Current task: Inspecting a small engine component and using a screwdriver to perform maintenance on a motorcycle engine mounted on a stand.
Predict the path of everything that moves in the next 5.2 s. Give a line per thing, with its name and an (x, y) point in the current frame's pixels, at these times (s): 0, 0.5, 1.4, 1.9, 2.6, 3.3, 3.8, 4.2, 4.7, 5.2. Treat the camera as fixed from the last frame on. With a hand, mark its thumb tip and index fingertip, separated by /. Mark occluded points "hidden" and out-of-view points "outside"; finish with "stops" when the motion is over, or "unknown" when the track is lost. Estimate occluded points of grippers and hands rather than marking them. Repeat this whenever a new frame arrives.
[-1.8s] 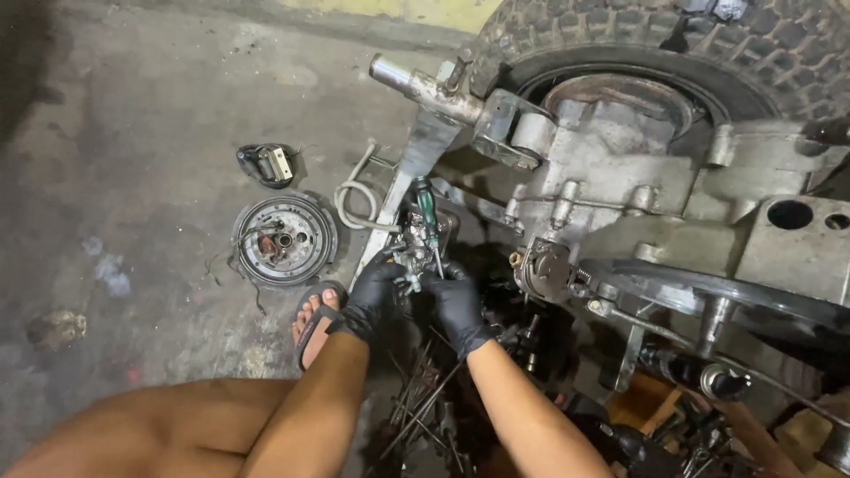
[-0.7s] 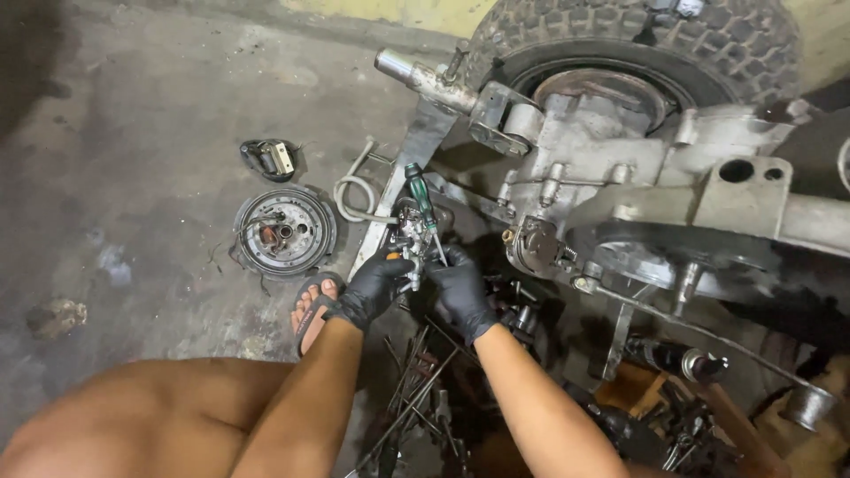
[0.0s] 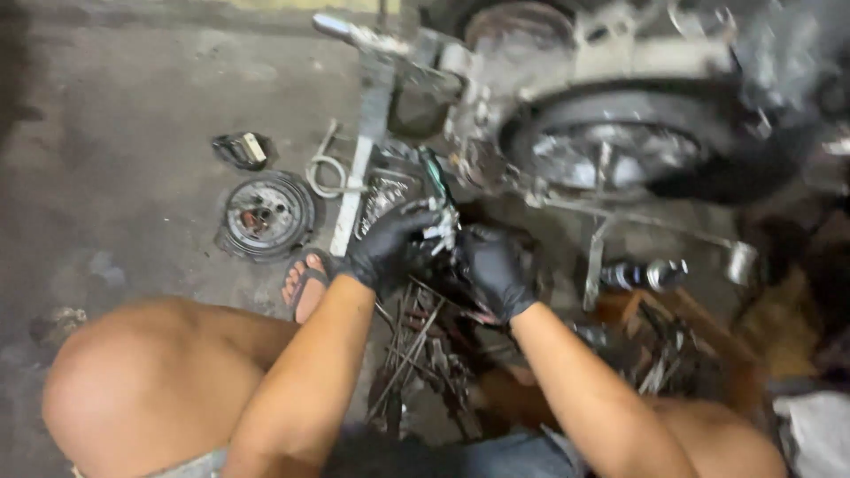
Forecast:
small silver carburetor cover: (440, 228) (502, 267) (604, 250) (718, 249) (839, 377) outside (773, 291) (773, 260) (707, 212) (701, 202)
green-handled screwdriver: (438, 186) (476, 325) (489, 334) (496, 339) stops
left hand: (448, 216)/(449, 204) (509, 258)/(504, 243) (601, 251)/(597, 212) (737, 285)/(756, 235) outside outside (806, 317)/(835, 283) (804, 286)/(834, 269) (751, 251)/(779, 158) (757, 228)/(743, 212)
right hand: (460, 228)/(455, 233) (494, 331)/(496, 333) (618, 279)/(635, 268) (752, 268)/(772, 258) outside outside (786, 318)/(815, 314) (780, 281)/(826, 279) (734, 236)/(769, 235) (729, 221)/(755, 213)

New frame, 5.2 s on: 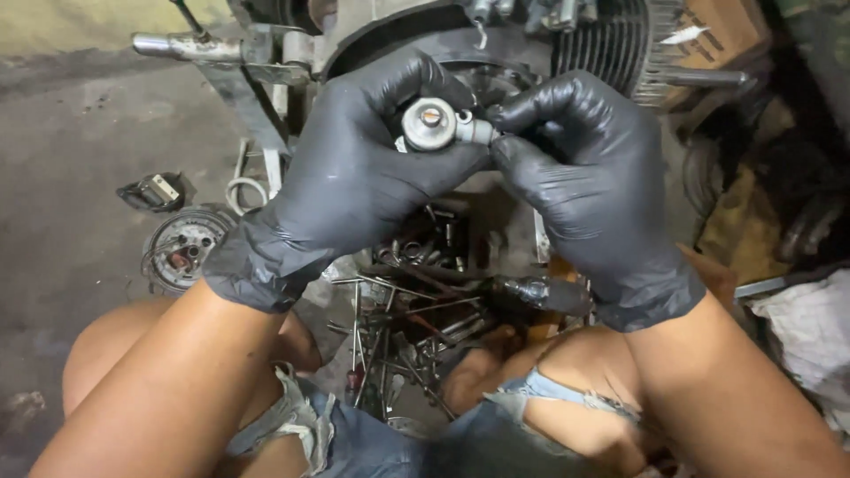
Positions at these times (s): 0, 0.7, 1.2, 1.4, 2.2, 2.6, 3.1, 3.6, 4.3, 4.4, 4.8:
small silver carburetor cover: (438, 126) (442, 123) (456, 126) (463, 121) (490, 111) (528, 121) (523, 123) (516, 135) (538, 164) (544, 176) (755, 301)
left hand: (493, 139)/(464, 126) (488, 150)/(496, 79) (510, 143)/(507, 84) (522, 146)/(523, 57) (535, 140)/(533, 88) (559, 161)/(559, 75) (569, 155)/(568, 82) (553, 162)/(546, 120) (595, 191)/(587, 159) (595, 199)/(585, 177) (808, 347)/(807, 314)
right hand: (494, 138)/(503, 122) (500, 138)/(508, 120) (508, 141)/(529, 137) (524, 146)/(536, 135) (542, 143)/(557, 115) (600, 140)/(593, 133) (581, 140)/(593, 131) (589, 155)/(588, 140) (612, 171)/(615, 170) (621, 179)/(610, 175) (785, 262)/(775, 254)

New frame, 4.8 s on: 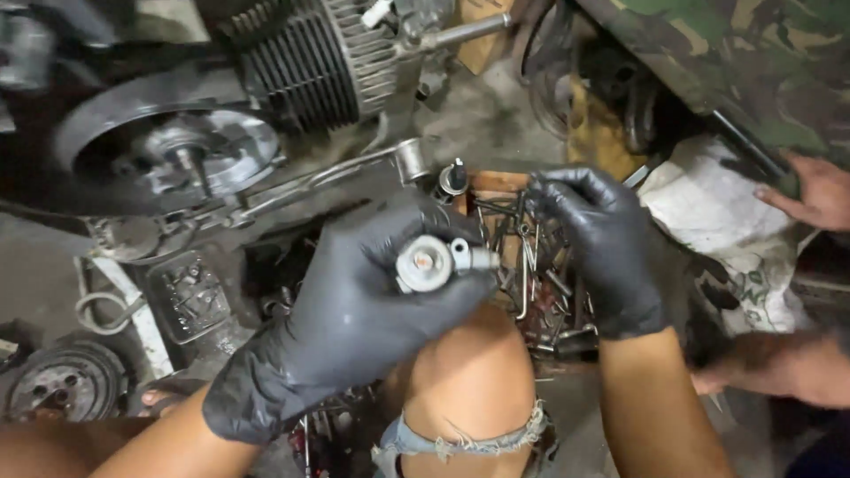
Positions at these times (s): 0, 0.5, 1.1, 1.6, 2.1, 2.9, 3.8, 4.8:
small silver carburetor cover: (436, 263) (570, 240) (585, 221) (502, 178) (218, 199) (50, 237) (117, 227) (334, 203)
left hand: (493, 286)/(478, 257) (601, 247)/(600, 228) (606, 220)/(609, 208) (537, 189)/(531, 178) (250, 202)/(232, 185) (49, 245)/(20, 172) (157, 236)/(121, 189) (376, 211)/(359, 191)
right hand: (542, 186)/(534, 182) (599, 227)/(592, 218) (613, 231)/(611, 220) (541, 183)/(544, 175) (294, 186)/(294, 176) (165, 219)/(148, 203) (204, 213)/(199, 196) (393, 199)/(391, 191)

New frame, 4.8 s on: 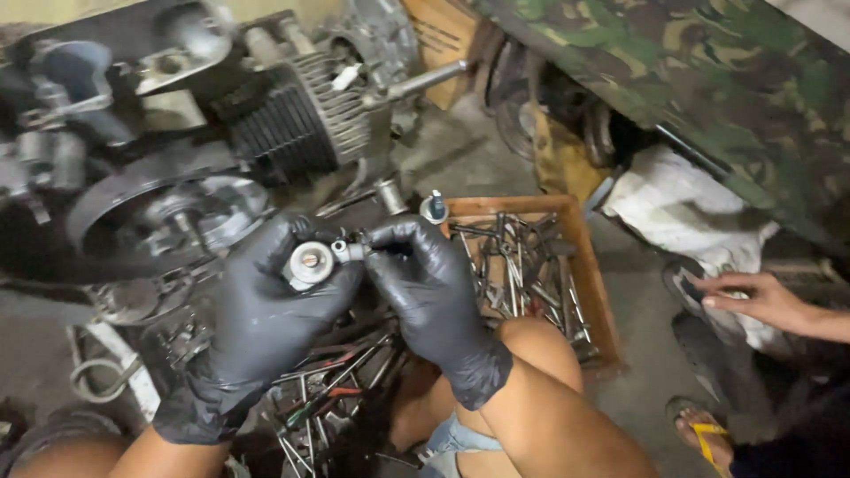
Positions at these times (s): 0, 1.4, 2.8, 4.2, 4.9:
small silver carburetor cover: (319, 262) (627, 278) (625, 375) (587, 298) (591, 290)
left hand: (358, 263)/(340, 248) (657, 281)/(666, 274) (650, 396)/(650, 397) (608, 307)/(616, 291) (623, 299)/(618, 283)
right hand: (372, 252)/(369, 245) (638, 297)/(648, 286) (651, 392)/(657, 387) (602, 319)/(609, 299) (602, 312)/(610, 296)

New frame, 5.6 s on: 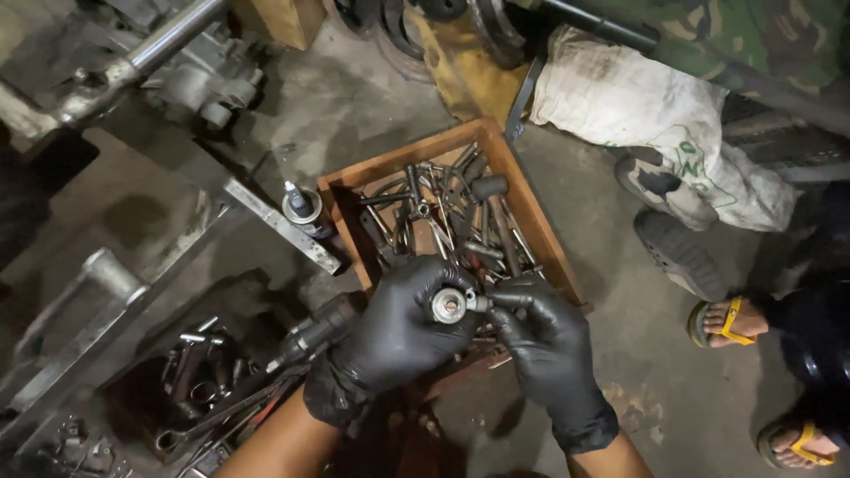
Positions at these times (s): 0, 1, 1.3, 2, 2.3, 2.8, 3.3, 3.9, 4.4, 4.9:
small silver carburetor cover: (454, 305) (165, 442) outside hidden outside outside outside (92, 433) (463, 310) (515, 283)
left hand: (479, 317)/(477, 291) outside outside unknown
right hand: (492, 310)/(492, 296) (266, 409)/(257, 398) outside outside outside outside outside (204, 383)/(198, 380) (503, 311)/(503, 297) (545, 289)/(549, 277)

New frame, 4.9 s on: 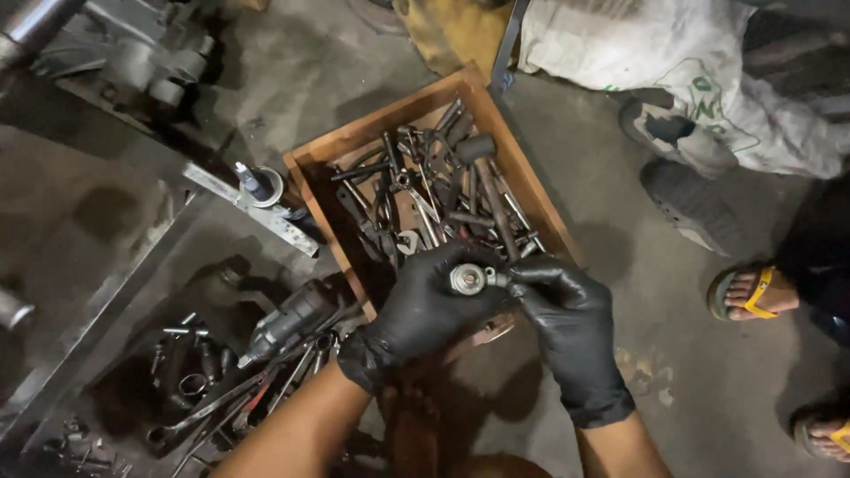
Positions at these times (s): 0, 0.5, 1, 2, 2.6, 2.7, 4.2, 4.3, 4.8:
small silver carburetor cover: (473, 279) (446, 285) (436, 305) (404, 282) (406, 266) (405, 264) hidden hidden hidden
red-handled pliers: hidden (459, 231) (459, 231) (459, 235) (442, 242) (434, 268) hidden hidden hidden
left hand: (503, 288)/(506, 261) (470, 292)/(465, 266) (467, 310)/(452, 296) (432, 285)/(420, 268) (431, 266)/(421, 251) (432, 264)/(425, 248) unknown
right hand: (512, 282)/(515, 267) (476, 290)/(477, 278) (465, 310)/(464, 304) (418, 260)/(428, 250) (445, 237)/(450, 230) (459, 229)/(455, 225) outside unknown

